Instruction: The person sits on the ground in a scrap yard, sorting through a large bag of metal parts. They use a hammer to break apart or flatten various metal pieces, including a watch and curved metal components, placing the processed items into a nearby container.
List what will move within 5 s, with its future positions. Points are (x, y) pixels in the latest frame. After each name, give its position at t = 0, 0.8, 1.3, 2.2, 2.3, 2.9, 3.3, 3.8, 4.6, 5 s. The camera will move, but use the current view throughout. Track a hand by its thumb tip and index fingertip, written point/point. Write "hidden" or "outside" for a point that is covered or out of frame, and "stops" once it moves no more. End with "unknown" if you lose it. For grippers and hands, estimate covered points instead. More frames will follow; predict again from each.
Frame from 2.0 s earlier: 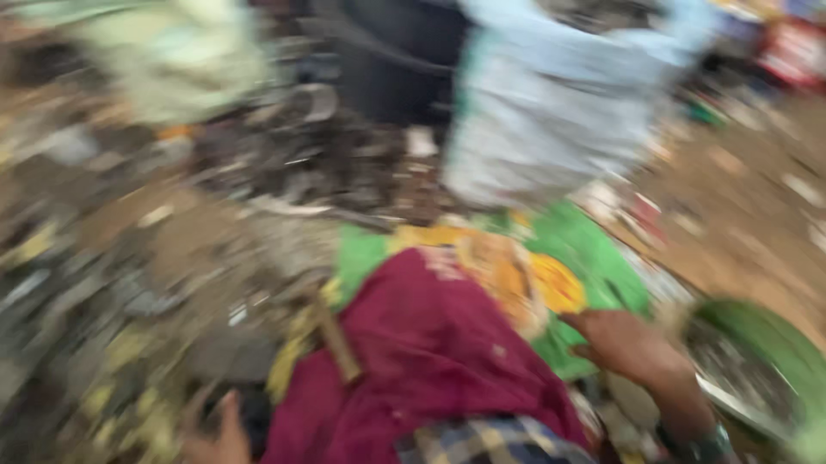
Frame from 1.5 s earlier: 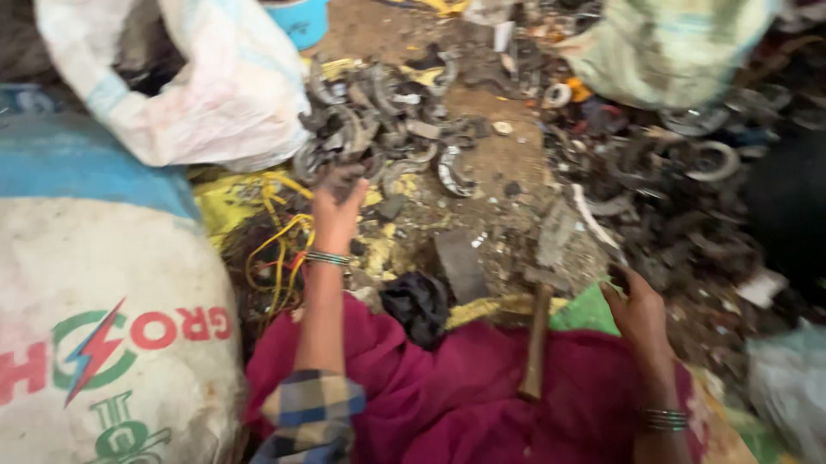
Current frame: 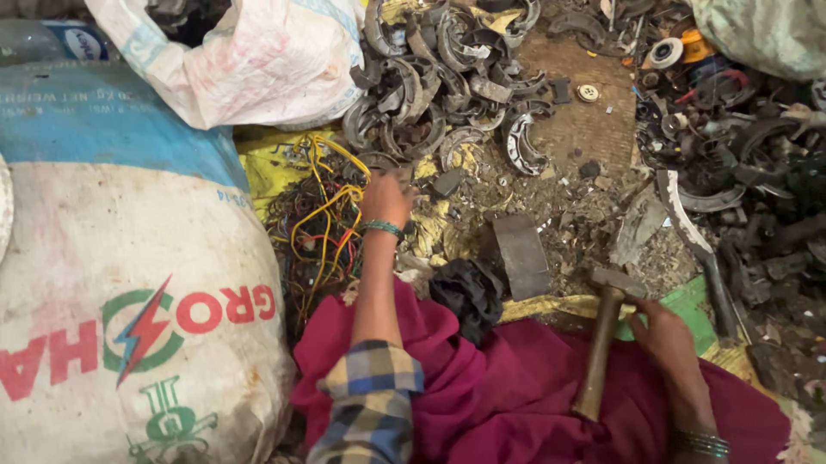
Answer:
small reddish copper wire coil: hidden hidden (451, 138) (620, 331) (619, 341) (622, 312) (624, 315) (630, 313) (630, 314) (628, 296)
left hand: (415, 188)/(398, 173) (385, 142)/(363, 123) (394, 148)/(376, 130) (592, 340)/(627, 314) (604, 344)/(628, 322) (615, 308)/(602, 303) (622, 315)/(610, 305) (618, 313)/(611, 305) (618, 319)/(611, 308) (611, 300)/(602, 297)
right hand: (626, 312)/(628, 292) (434, 134)/(434, 123) (465, 141)/(468, 136) (645, 329)/(627, 328) (645, 334)/(625, 336) (643, 327)/(626, 315) (642, 328)/(624, 320) (650, 327)/(653, 317) (655, 326)/(662, 320) (641, 329)/(648, 318)

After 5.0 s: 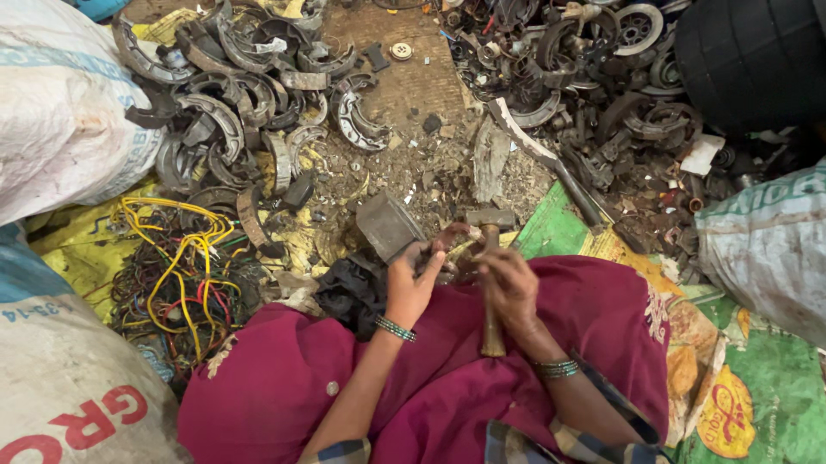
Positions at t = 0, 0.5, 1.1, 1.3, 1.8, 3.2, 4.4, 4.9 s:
small reddish copper wire coil: (456, 244) (462, 255) (457, 257) (455, 261) (463, 252) (436, 246) (444, 231) (444, 233)
left hand: (442, 253)/(438, 252) (444, 258)/(439, 248) (434, 254)/(435, 238) (434, 255)/(439, 235) (446, 258)/(440, 243) (422, 240)/(417, 241) (439, 239)/(429, 236) (433, 239)/(428, 234)
right hand: (481, 266)/(482, 254) (491, 258)/(490, 248) (478, 269)/(476, 252) (473, 277)/(471, 257) (492, 259)/(493, 252) (486, 268)/(491, 257) (447, 248)/(449, 233) (445, 254)/(448, 238)

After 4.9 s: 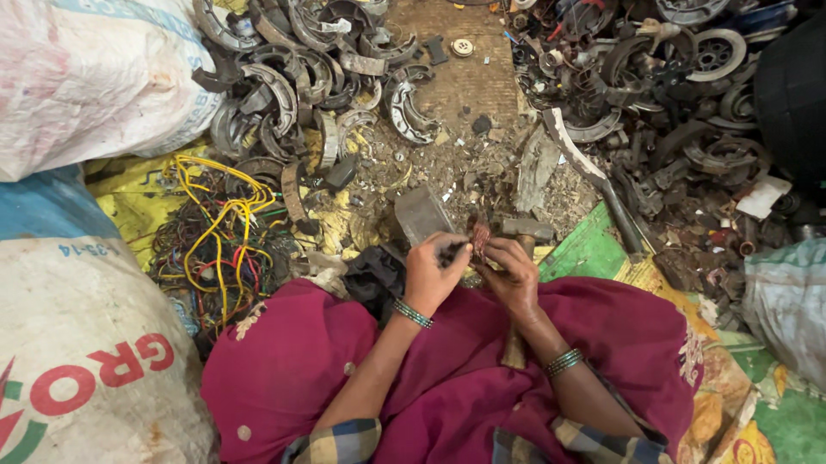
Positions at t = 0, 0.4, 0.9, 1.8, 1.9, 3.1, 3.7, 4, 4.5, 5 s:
small reddish copper wire coil: (479, 242) (474, 242) (454, 221) (456, 234) (454, 230) (457, 218) (455, 221) (468, 213) (459, 213) (459, 213)
left hand: (468, 247)/(464, 242) (468, 250)/(461, 247) (456, 236)/(448, 220) (445, 236)/(447, 227) (443, 231)/(442, 222) (417, 216)/(415, 207) (442, 224)/(431, 220) (453, 225)/(437, 215) (454, 235)/(453, 224) (451, 228)/(447, 223)
right hand: (476, 263)/(481, 248) (475, 267)/(477, 252) (464, 249)/(463, 225) (458, 251)/(459, 229) (458, 250)/(457, 230) (471, 234)/(468, 224) (465, 249)/(471, 219) (479, 230)/(473, 217) (471, 236)/(466, 220) (470, 237)/(465, 221)

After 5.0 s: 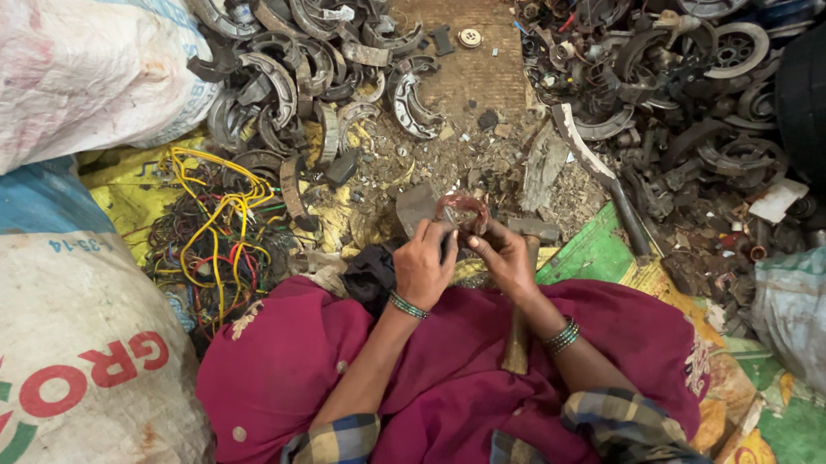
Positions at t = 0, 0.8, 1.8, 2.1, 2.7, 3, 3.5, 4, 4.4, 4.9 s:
wooden-handled hammer: (521, 307) (521, 307) (521, 307) (521, 307) (521, 307) (521, 307) (521, 307) (521, 307) (518, 288) (457, 294)
small reddish copper wire coil: (462, 217) (472, 207) (466, 213) (466, 210) (459, 220) (457, 216) (456, 208) (412, 212) (419, 210) (422, 210)
left hand: (454, 233)/(449, 227) (433, 211)/(417, 192) (448, 221)/(438, 213) (450, 221)/(436, 208) (443, 219)/(428, 213) (438, 214)/(427, 204) (440, 215)/(425, 209) (401, 212)/(381, 218) (410, 215)/(390, 217) (412, 220)/(396, 218)
right hand: (473, 241)/(469, 224) (481, 227)/(477, 217) (473, 237)/(469, 224) (474, 236)/(471, 225) (464, 249)/(466, 227) (469, 241)/(463, 224) (479, 223)/(473, 220) (541, 262)/(547, 249) (539, 251)/(526, 252) (488, 292)/(510, 267)

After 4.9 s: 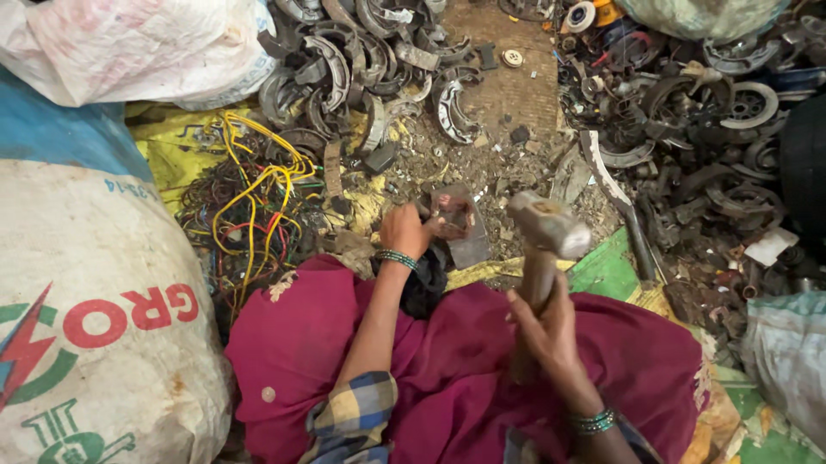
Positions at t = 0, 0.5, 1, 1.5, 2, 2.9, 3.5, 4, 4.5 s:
wooden-handled hammer: (538, 277) (552, 273) (523, 265) (524, 282) (542, 300) (566, 277) (562, 268) (530, 281) (509, 284)
small reddish copper wire coil: (450, 214) (454, 212) (457, 213) (462, 214) (464, 215) (460, 204) stops
left hand: (440, 223)/(424, 219) (447, 223)/(426, 220) (450, 220)/(432, 218) (456, 219)/(432, 189) (453, 211)/(444, 195) (454, 216)/(432, 222) stops
right hand: (512, 297)/(534, 277) (526, 290)/(549, 271) (507, 284)/(531, 262) (512, 288)/(528, 272) (535, 279)/(533, 283) (542, 293)/(561, 272) (536, 289)/(557, 265) (515, 289)/(536, 262) (497, 292)/(517, 264)

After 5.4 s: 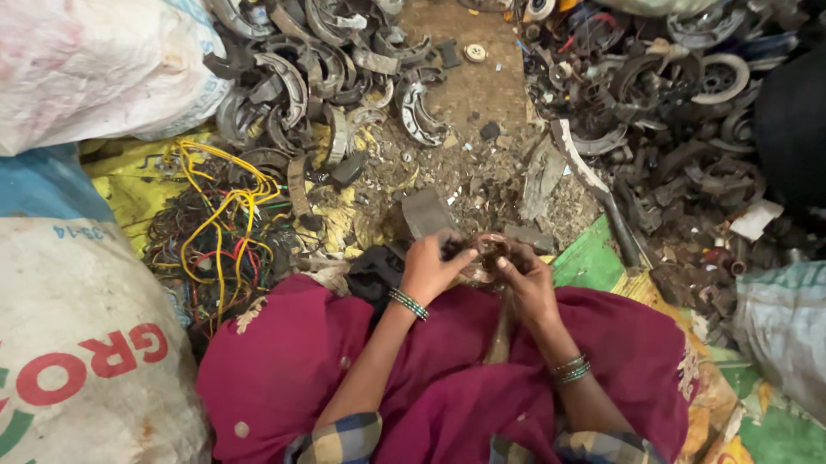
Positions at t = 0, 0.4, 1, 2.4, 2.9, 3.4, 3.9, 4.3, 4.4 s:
small reddish copper wire coil: (484, 258) (497, 259) (522, 273) hidden hidden hidden hidden hidden hidden
left hand: (473, 250)/(460, 241) (487, 255)/(489, 241) (504, 243)/(505, 232) unknown
right hand: (498, 261)/(498, 244) (506, 270)/(511, 254) (534, 293)/(542, 275) outside outside (679, 426)/(680, 378) (554, 228)/(553, 216) (527, 233)/(527, 220) (524, 233)/(524, 219)

